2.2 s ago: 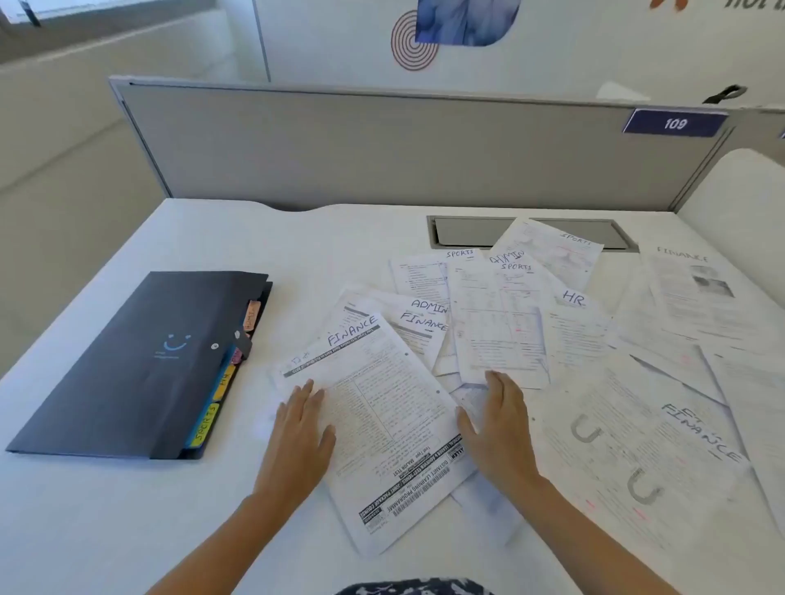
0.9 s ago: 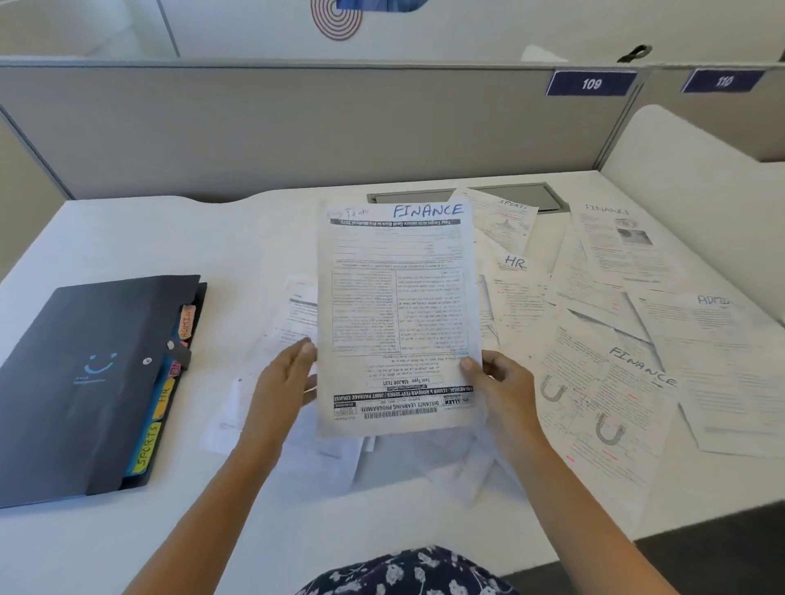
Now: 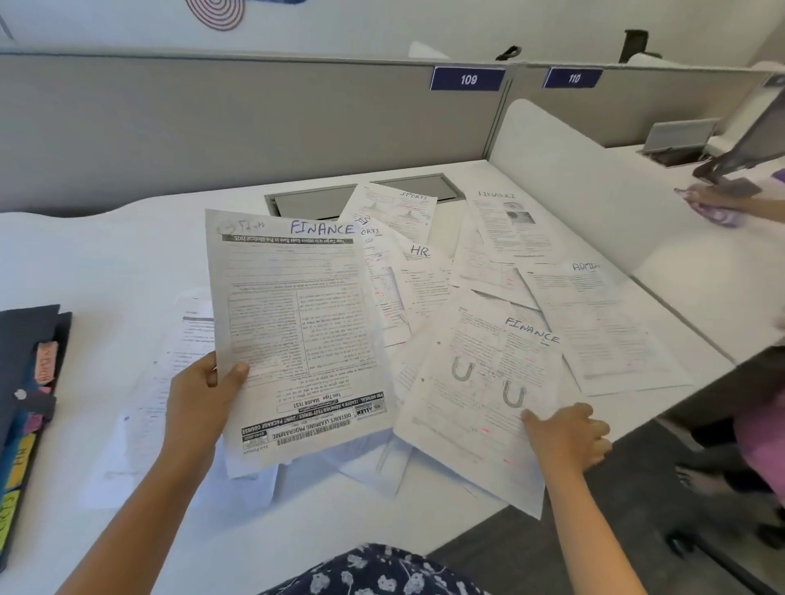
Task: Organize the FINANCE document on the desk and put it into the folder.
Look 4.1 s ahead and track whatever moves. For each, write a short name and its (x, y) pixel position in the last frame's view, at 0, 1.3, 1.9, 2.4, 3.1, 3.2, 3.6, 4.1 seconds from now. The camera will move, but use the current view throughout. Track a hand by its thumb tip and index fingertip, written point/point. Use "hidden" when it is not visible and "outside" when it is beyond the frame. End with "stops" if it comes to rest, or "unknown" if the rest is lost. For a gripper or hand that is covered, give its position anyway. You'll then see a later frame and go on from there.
FINANCE sheet with black banners: (300, 337) (223, 323) hidden hidden hidden hidden hidden hidden
FINANCE sheet with horseshoe magnet drawings: (485, 393) (316, 358) (332, 353) (361, 318) (363, 305) (358, 307) (354, 333) (322, 344)
FINANCE sheet with eye pictures: (512, 226) (512, 226) (512, 226) (512, 226) (511, 219) (511, 220) (462, 221) (387, 306)
left hand: (245, 366)/(248, 349) (248, 391)/(262, 372) (281, 363)/(291, 348) (307, 336)/(313, 343) (313, 327)/(319, 334) (311, 330)/(316, 337) (305, 347)/(311, 350) (290, 335)/(315, 347)
right hand: (528, 416)/(577, 420) (398, 336)/(398, 355) (403, 324)/(417, 320) (504, 282)/(505, 272) (508, 258)/(515, 247) (516, 256)/(516, 246) (461, 263)/(460, 243) (358, 371)/(343, 351)

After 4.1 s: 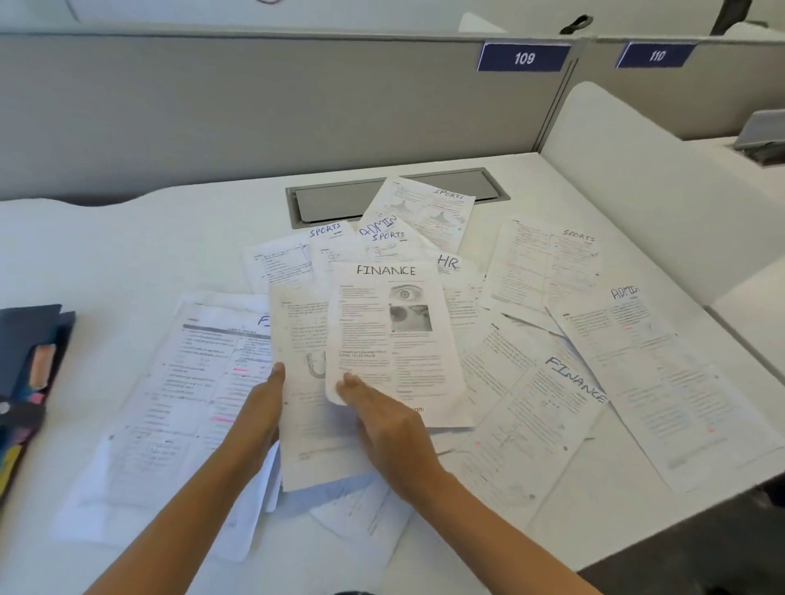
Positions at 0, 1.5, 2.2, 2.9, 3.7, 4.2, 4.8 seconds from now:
FINANCE sheet with eye pictures: (396, 341) (323, 366) (388, 398) (373, 425) (270, 557) hidden hidden
FINANCE sheet with gray header and tables: (190, 411) (190, 411) (239, 415) (209, 393) (309, 335) (289, 244) (313, 339)
left hand: (286, 361)/(313, 376) (275, 336)/(250, 319) (202, 417)/(137, 407) (97, 411)/(102, 411) (221, 372)/(215, 364) (196, 313)/(168, 294) (198, 336)/(204, 318)
right hand: (358, 411)/(343, 386) (409, 374)/(428, 353) (472, 391)/(466, 400) (458, 404)/(452, 413) (405, 373)/(417, 411) (360, 328)/(407, 275) (370, 333)/(395, 296)

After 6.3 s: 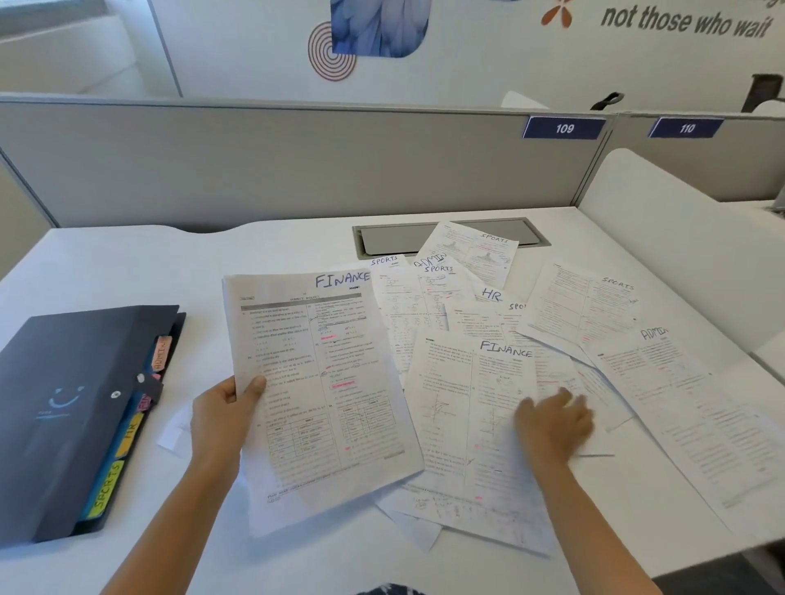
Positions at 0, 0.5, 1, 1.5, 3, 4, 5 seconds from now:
FINANCE sheet with gray header and tables: (321, 395) (328, 390) (320, 392) (318, 395) (249, 348) hidden (287, 287)
FINANCE sheet with axis graphs: (472, 436) (475, 436) (475, 432) (360, 523) (353, 350) (376, 329) (367, 330)
SPORTS sheet with printed text: (491, 321) (492, 322) (501, 325) (434, 371) hidden hidden hidden
left hand: (263, 378)/(266, 375) (272, 372)/(276, 367) (263, 376)/(265, 370) (262, 380)/(264, 374) (260, 373)/(257, 366) (244, 334)/(251, 308) (299, 318)/(283, 342)
right hand: (530, 401)/(567, 394) (528, 397)/(581, 402) (527, 394)/(583, 402) (475, 397)/(489, 382) (423, 357)/(424, 372) (441, 353)/(445, 354) (446, 349)/(445, 348)

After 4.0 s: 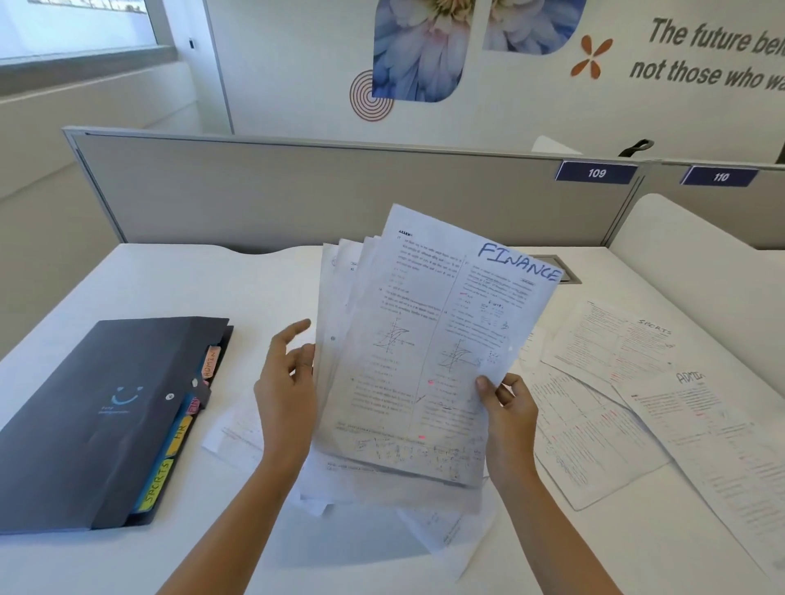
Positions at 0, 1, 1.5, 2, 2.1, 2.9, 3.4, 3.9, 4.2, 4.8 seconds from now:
FINANCE sheet with gray header and tables: hidden (341, 307) (349, 322) hidden hidden hidden (452, 286) (445, 289) (458, 298) (451, 303)
FINANCE sheet with axis graphs: (423, 350) (418, 349) (451, 340) (396, 379) (393, 371) (397, 359) (396, 369) (392, 367) (391, 367) (388, 374)
left hand: (301, 347)/(307, 323) (355, 334)/(338, 356) (333, 321)/(318, 332) (310, 309)/(294, 295) (317, 304)/(304, 291) (306, 317)/(320, 344) (323, 323)/(309, 335) (312, 309)/(318, 312) (312, 307)/(302, 324) (305, 313)/(307, 284)
right hand: (478, 379)/(481, 381) (484, 375)/(483, 374) (504, 374)/(501, 371) (463, 369)/(466, 355) (460, 366)/(461, 353) (465, 354)/(473, 356) (473, 361)/(481, 356) (463, 370)/(472, 357) (456, 373)/(463, 363) (455, 367)/(471, 346)

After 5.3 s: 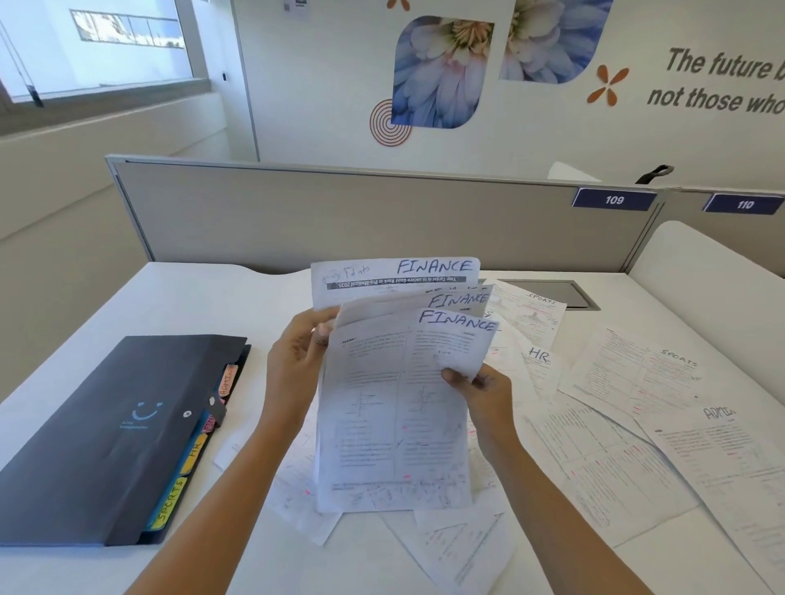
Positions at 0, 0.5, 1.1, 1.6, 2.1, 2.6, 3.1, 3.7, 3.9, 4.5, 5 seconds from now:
FINANCE sheet with black banners: (392, 276) (391, 269) (395, 264) (388, 260) (403, 254) (404, 241) (399, 230) (385, 234) (381, 231) (381, 247) (383, 254)
FINANCE sheet with horseshoe magnet drawings: hidden hidden hidden hidden hidden (410, 275) (399, 265) (395, 265) (390, 262) (402, 277) (408, 279)
FINANCE sheet with gray header and tables: (442, 301) (414, 288) (415, 285) (408, 282) (420, 295) (428, 296) (416, 293) (426, 288) (420, 286) (420, 295) (420, 296)
FINANCE sheet with axis graphs: (399, 405) (404, 399) (409, 395) (411, 397) (411, 403) (412, 398) (414, 400) stops
left hand: (332, 315)/(348, 312) (339, 310)/(341, 310) (342, 298)/(357, 300) (349, 291)/(343, 307) (346, 269)/(350, 302) (338, 266)/(346, 280) (330, 267)/(332, 273) (351, 277)/(347, 282) (348, 282)/(343, 282) (347, 289)/(347, 297) (348, 302)/(353, 305)
right hand: (442, 373)/(446, 363) (449, 370)/(451, 361) (457, 371)/(459, 362) (463, 371)/(465, 357) (458, 377)/(464, 359) (461, 371)/(466, 354) (462, 372)/(471, 354) (466, 369)/(475, 351) (464, 365)/(475, 347) (474, 363)/(485, 353) (473, 365)/(483, 352)

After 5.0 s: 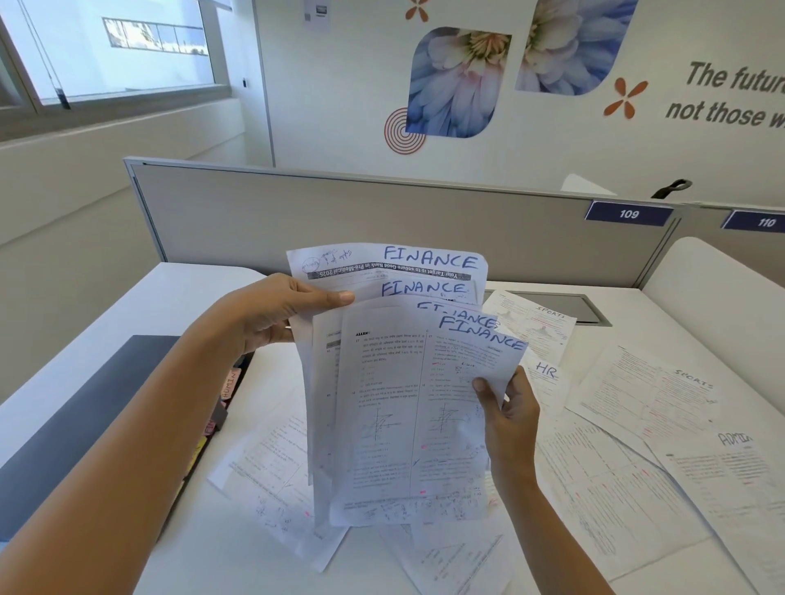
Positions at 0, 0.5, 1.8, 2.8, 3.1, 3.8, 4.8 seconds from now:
FINANCE sheet with black banners: (386, 264) (390, 270) (410, 269) hidden hidden hidden hidden
FINANCE sheet with axis graphs: (417, 415) (416, 418) (402, 425) (405, 388) (406, 382) (391, 389) (333, 411)
left hand: (347, 312)/(355, 314) (346, 332)/(355, 327) (339, 335)/(338, 325) (324, 347)/(332, 346) (320, 354)/(330, 364) (320, 392)/(334, 391) (205, 420)/(215, 421)
right hand: (476, 379)/(487, 366) (474, 375)/(484, 364) (464, 383)/(480, 369) (475, 383)/(472, 377) (472, 388)/(473, 365) (457, 412)/(467, 384) (397, 431)/(393, 439)

